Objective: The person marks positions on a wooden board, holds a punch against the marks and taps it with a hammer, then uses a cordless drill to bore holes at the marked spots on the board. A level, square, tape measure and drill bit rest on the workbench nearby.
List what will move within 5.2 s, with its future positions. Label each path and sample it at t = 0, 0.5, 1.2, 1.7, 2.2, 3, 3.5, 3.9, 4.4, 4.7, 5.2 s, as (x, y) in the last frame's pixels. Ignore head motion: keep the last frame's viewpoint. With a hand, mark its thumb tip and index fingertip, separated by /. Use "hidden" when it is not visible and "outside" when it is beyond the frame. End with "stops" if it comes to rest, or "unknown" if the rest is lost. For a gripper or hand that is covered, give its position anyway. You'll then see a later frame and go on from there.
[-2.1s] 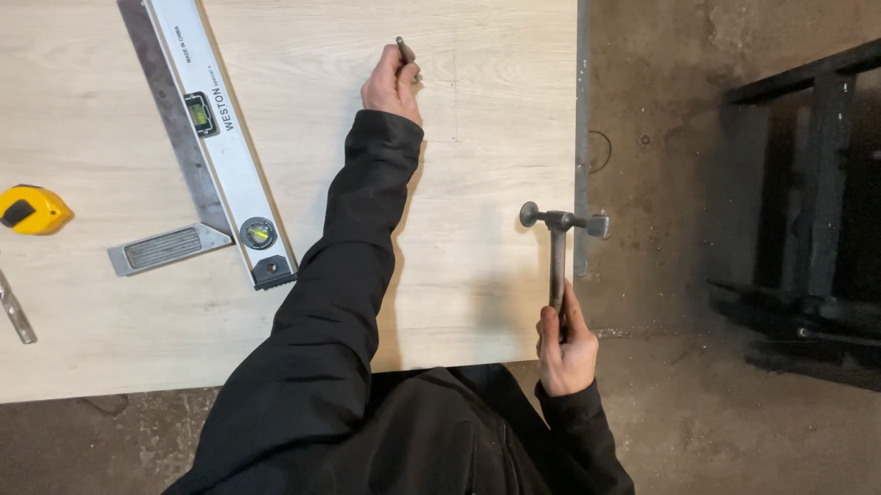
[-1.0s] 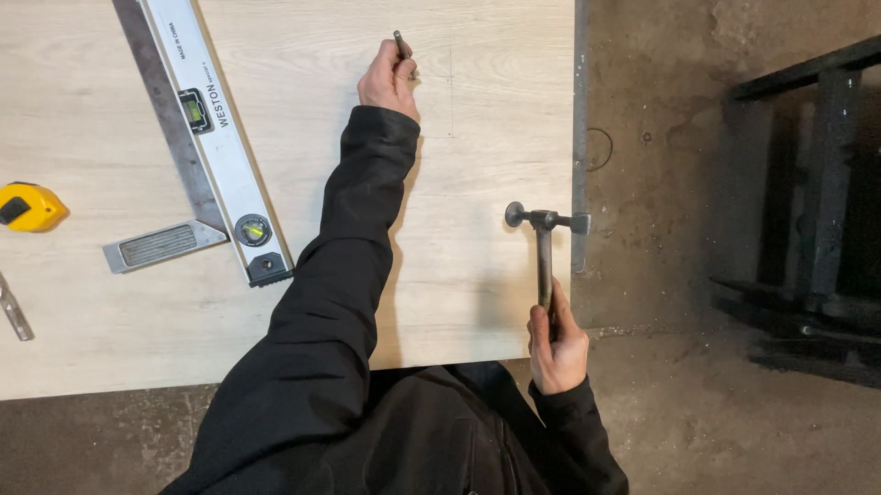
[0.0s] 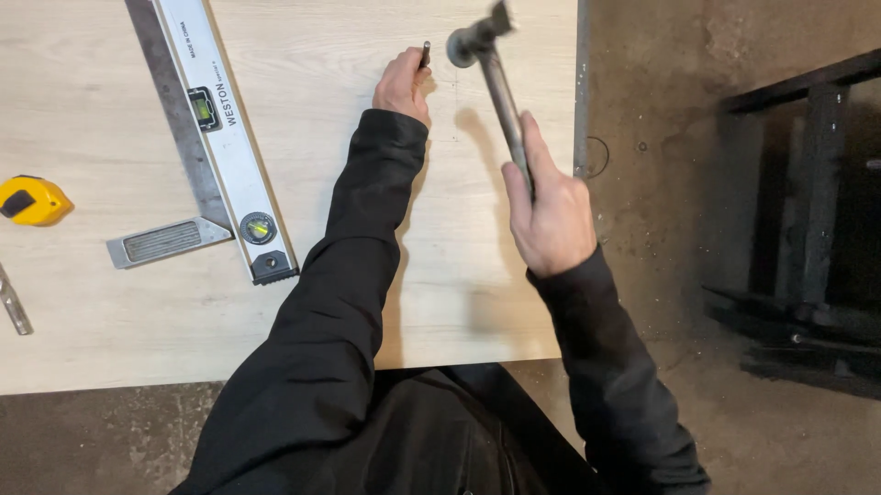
metal hammer: (504, 107) (393, 151) (331, 314) hidden hidden hidden (261, 355) (261, 355) (442, 265) (407, 280) (420, 287)
thin metal punch: (425, 56) (415, 54) (366, 220) hidden hidden hidden (218, 291) (218, 291) (375, 212) (337, 235) (368, 267)
yellow and black cordless drill: hidden hidden hidden hidden hidden hidden outside outside (553, 494) (637, 332) (663, 177)
left hand: (417, 75)/(424, 64) (414, 67)/(417, 52) (417, 237)/(406, 216) outside outside unknown
right hand: (512, 170)/(536, 114) (521, 171)/(549, 118) (445, 254)/(463, 207) unknown

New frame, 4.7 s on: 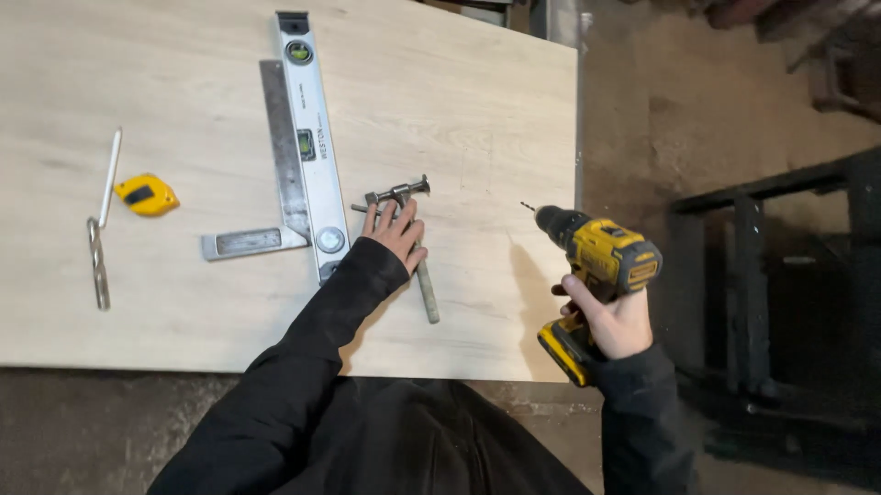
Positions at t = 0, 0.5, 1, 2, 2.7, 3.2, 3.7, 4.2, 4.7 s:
metal hammer: (417, 250) (431, 218) (439, 187) stops
thin metal punch: (362, 209) (394, 202) (413, 190) stops
yellow and black cordless drill: (602, 247) (607, 148) (607, 102) (613, 82) (598, 110) (590, 123) (583, 125) (572, 132) (575, 138)
left hand: (426, 259)/(418, 232) (449, 231)/(440, 204) (428, 251)/(419, 242) (436, 252)/(427, 239) (429, 279)/(420, 265) (430, 277)/(423, 261) (429, 272)/(422, 257) (527, 142)/(534, 103) (585, 138)/(586, 110)
right hand: (570, 277)/(576, 260) (586, 184)/(581, 170) (593, 142)/(592, 111) (602, 127)/(597, 103) (586, 152)/(582, 146) (582, 160)/(582, 156) (573, 163)/(572, 157) (569, 173)/(570, 168) (561, 180)/(565, 171)

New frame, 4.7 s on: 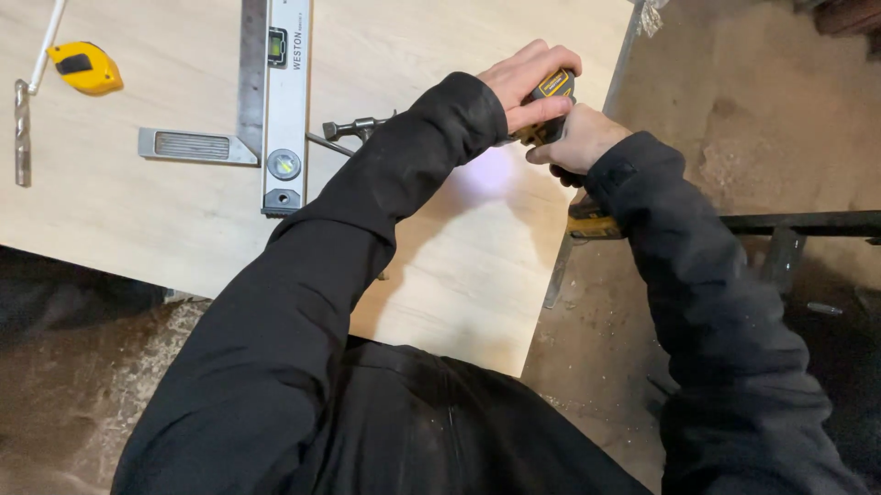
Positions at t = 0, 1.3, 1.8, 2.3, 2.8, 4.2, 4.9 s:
yellow and black cordless drill: (548, 103) (542, 97) (550, 85) (539, 84) stops
left hand: (566, 109)/(576, 71) (560, 98)/(570, 60) (568, 99)/(559, 70) (555, 103)/(549, 74) (547, 104)/(544, 76) (554, 105)/(548, 79) (554, 106)/(550, 82)

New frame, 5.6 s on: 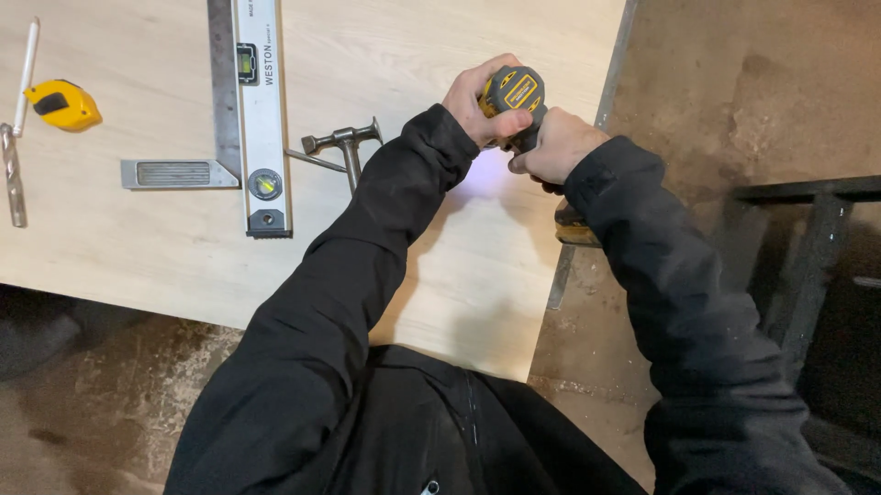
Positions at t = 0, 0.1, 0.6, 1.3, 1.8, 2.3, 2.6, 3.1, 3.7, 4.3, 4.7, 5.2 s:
yellow and black cordless drill: (513, 100) (514, 100) (509, 97) (512, 94) (541, 59) (604, 199) (464, 313) (377, 336) (378, 297) (384, 294) (370, 315) (378, 296)
left hand: (530, 118)/(525, 90) (528, 119)/(524, 86) (525, 117)/(522, 86) (527, 108)/(524, 85) (558, 80)/(557, 33) (447, 214)/(471, 208) (473, 334)/(490, 287) (386, 359)/(402, 290) (394, 324)/(377, 265) (397, 335)/(351, 259) (397, 330)/(336, 276) (403, 311)/(345, 256)
right hand: (511, 166)/(520, 161) (511, 166)/(523, 163) (510, 164)/(523, 160) (511, 163)/(527, 166) (534, 137)/(561, 143) (556, 233)/(565, 217) (471, 360)/(506, 284) (537, 317)/(507, 305) (542, 204)/(524, 198) unknown

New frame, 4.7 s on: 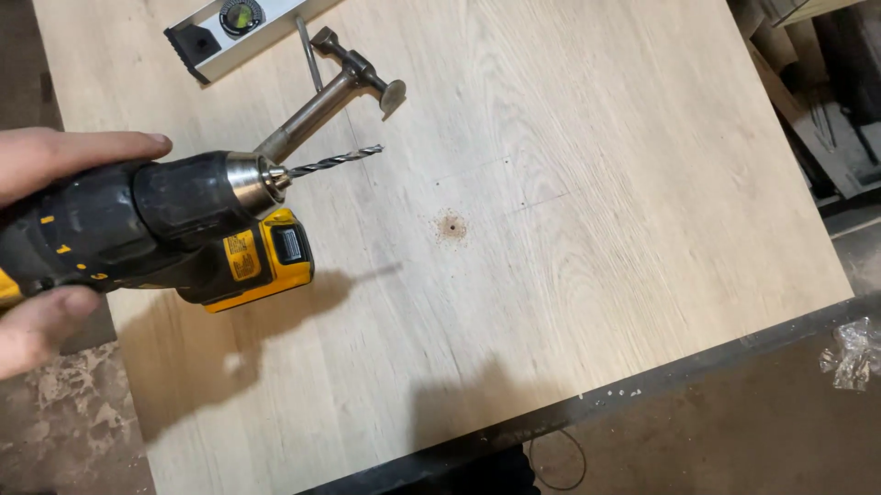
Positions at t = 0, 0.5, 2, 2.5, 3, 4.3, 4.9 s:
yellow and black cordless drill: (117, 231) (138, 216) hidden outside outside (593, 273) (587, 282)
left hand: (121, 292)/(154, 146) (144, 275)/(175, 128) unknown

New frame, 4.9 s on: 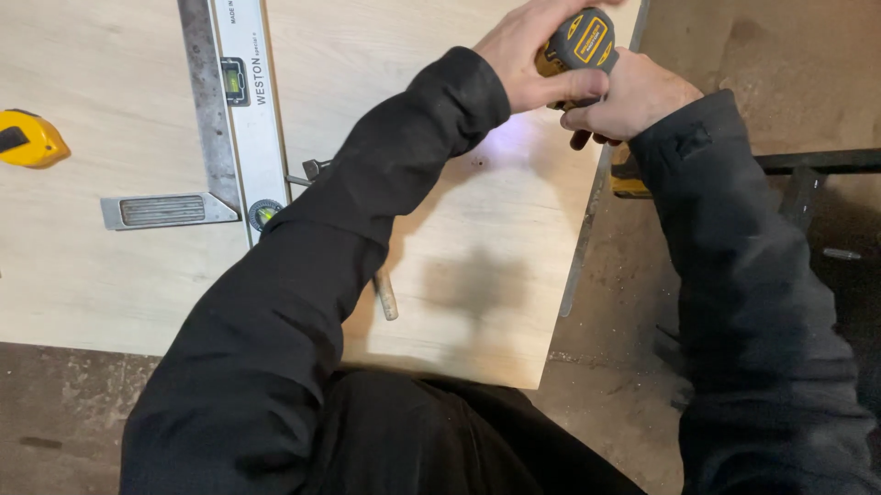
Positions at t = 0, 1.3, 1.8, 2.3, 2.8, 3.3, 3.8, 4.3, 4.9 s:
yellow and black cordless drill: (578, 55) (554, 102) (546, 85) (543, 84) (546, 86) (538, 91) (537, 93) (536, 97) (524, 125)
left hand: (594, 88)/(596, 9) (556, 98)/(553, 89) (537, 124)/(544, 80) (543, 132)/(545, 63) (546, 135)/(545, 71) (535, 142)/(542, 69) (534, 145)/(540, 73) (531, 148)/(537, 75) (523, 166)/(531, 101)
right hand: (565, 120)/(572, 107) (562, 140)/(577, 123) (553, 144)/(549, 115) (548, 147)/(550, 124) (550, 149)/(554, 133) (550, 155)/(551, 136) (547, 154)/(549, 139) (545, 157)/(544, 139) (542, 175)/(536, 160)

